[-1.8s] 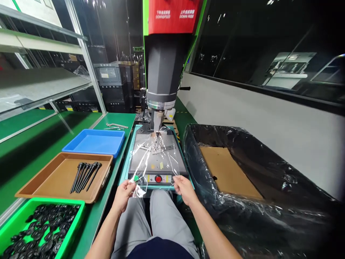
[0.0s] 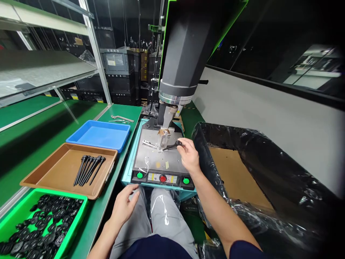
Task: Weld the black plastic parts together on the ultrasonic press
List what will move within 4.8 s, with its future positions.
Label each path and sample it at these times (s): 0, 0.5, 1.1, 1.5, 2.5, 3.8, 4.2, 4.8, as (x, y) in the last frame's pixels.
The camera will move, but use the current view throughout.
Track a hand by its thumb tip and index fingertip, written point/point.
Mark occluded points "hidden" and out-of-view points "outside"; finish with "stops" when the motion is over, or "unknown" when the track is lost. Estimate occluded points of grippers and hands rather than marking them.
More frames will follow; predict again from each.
black plastic stem: (174, 145) (164, 165) (157, 169) (153, 169) hidden hidden hidden hidden
small black plastic cap: hidden hidden hidden hidden hidden hidden (50, 208) (135, 187)
left hand: (138, 192)/(140, 186) (158, 176)/(158, 174) (156, 182)/(157, 182) (154, 179)/(154, 180) (84, 173)/(81, 172) (59, 218)/(56, 223) (48, 208)/(39, 215) (134, 193)/(134, 185)
right hand: (177, 145)/(176, 139) (176, 159)/(172, 155) (157, 170)/(154, 167) (149, 173)/(152, 173) unknown

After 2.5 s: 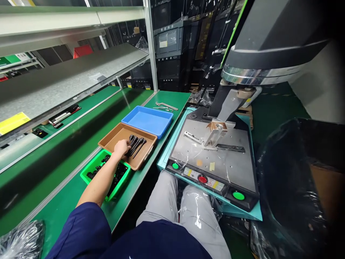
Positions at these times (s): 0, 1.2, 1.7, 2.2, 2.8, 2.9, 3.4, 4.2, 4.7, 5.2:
clear plastic film: (198, 193) (198, 193) (198, 193) (198, 193) (198, 193) (198, 193) (198, 193) (198, 193) (210, 179) (212, 178)
black plastic stem: (129, 144) hidden hidden hidden (189, 187) (190, 187) (195, 179) (219, 130) stops
small black plastic cap: hidden hidden (110, 164) (169, 174) (187, 183) (188, 183) (195, 177) (218, 121) (222, 121) (223, 121)
left hand: (130, 147)/(129, 146) (115, 173)/(113, 174) (109, 164)/(105, 166) (168, 180)/(168, 172) (185, 188)/(186, 181) (185, 188)/(187, 180) (193, 181)/(198, 176) (218, 124)/(216, 120) (221, 123)/(220, 122) (220, 123)/(222, 121)

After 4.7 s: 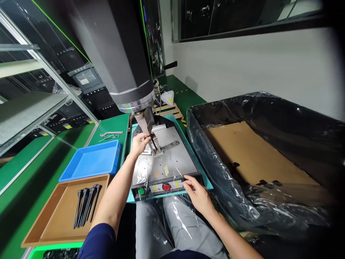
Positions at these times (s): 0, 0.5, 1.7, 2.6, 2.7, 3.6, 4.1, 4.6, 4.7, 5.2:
clear plastic film: (166, 191) (166, 190) (161, 191) (151, 148) (151, 146) (154, 145) (154, 146) (150, 158) stops
left hand: (151, 138)/(151, 137) (150, 139)/(151, 136) (143, 152)/(146, 150) (133, 129)/(130, 135) (134, 128)/(130, 133) (139, 131)/(136, 135) (139, 132)/(136, 136) (122, 159)/(122, 157) (125, 175)/(124, 173) (140, 192)/(133, 184)
right hand: (185, 184)/(183, 177) (184, 175)/(182, 170) (167, 156)/(165, 154) (160, 118)/(163, 123) (160, 118)/(163, 122) (161, 123)/(164, 127) (164, 122)/(167, 127) unknown

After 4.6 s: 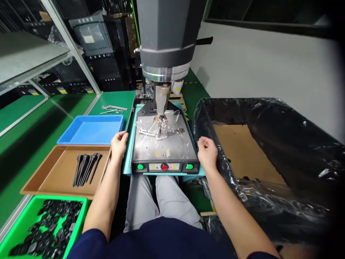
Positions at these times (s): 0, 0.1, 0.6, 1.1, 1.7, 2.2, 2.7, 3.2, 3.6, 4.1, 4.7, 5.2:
clear plastic film: (163, 137) (163, 137) (163, 137) (163, 137) (163, 137) (163, 145) (163, 172) (164, 195) (161, 187) stops
black plastic stem: (160, 125) (160, 125) (160, 125) (160, 125) (160, 125) (160, 125) (160, 125) (160, 125) (160, 125) (162, 122) (157, 167) (153, 171)
small black plastic cap: (161, 118) (161, 118) (161, 118) (161, 118) (161, 118) (161, 118) (161, 118) (161, 118) (161, 118) (162, 117) (162, 163) (152, 173)
left hand: (128, 134)/(126, 132) (128, 150)/(126, 147) (138, 167)/(132, 159) (139, 167)/(133, 159) (148, 152)/(140, 144) (146, 156)/(143, 156) (143, 185)/(142, 174) (147, 198)/(145, 189) (142, 190)/(136, 181) (139, 188)/(134, 179) (152, 179)/(154, 173) (151, 178)/(156, 173)

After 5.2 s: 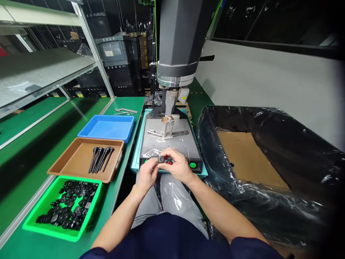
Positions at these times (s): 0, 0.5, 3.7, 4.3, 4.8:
black plastic stem: hidden hidden (203, 175) (160, 172) (165, 171)
small black plastic cap: hidden hidden (138, 160) (158, 165) (164, 165)
left hand: (160, 164)/(164, 161) (158, 167)/(160, 166) (134, 160)/(135, 158) (157, 164)/(157, 160) (165, 168)/(163, 159)
right hand: (158, 165)/(160, 157) (154, 161)/(155, 154) (184, 178)/(185, 181) (163, 173)/(162, 180) (167, 171)/(169, 179)

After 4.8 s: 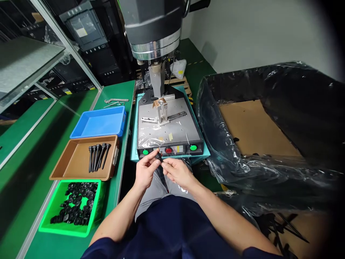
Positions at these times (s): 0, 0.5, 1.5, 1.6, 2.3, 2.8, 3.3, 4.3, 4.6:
clear plastic film: (167, 151) (167, 151) (169, 151) (169, 150) (167, 152) (166, 157) (158, 119) (159, 123) (160, 125)
black plastic stem: (161, 161) (172, 142) (163, 111) stops
small black plastic cap: (158, 156) (166, 140) (160, 103) stops
left hand: (159, 161)/(157, 151) (167, 146)/(165, 143) (160, 103)/(158, 101) (161, 102)/(159, 101) (150, 100)/(150, 98) (141, 133)/(139, 133) (130, 107)/(129, 109) (132, 96)/(130, 99) (124, 116)/(123, 116)
right hand: (161, 163)/(165, 171) (169, 142)/(165, 140) (176, 133)/(175, 128) (177, 135)/(176, 131) (187, 129)/(186, 127) (178, 125)/(177, 127) (173, 95)/(177, 95) (172, 85)/(174, 89) (196, 112)/(197, 110)

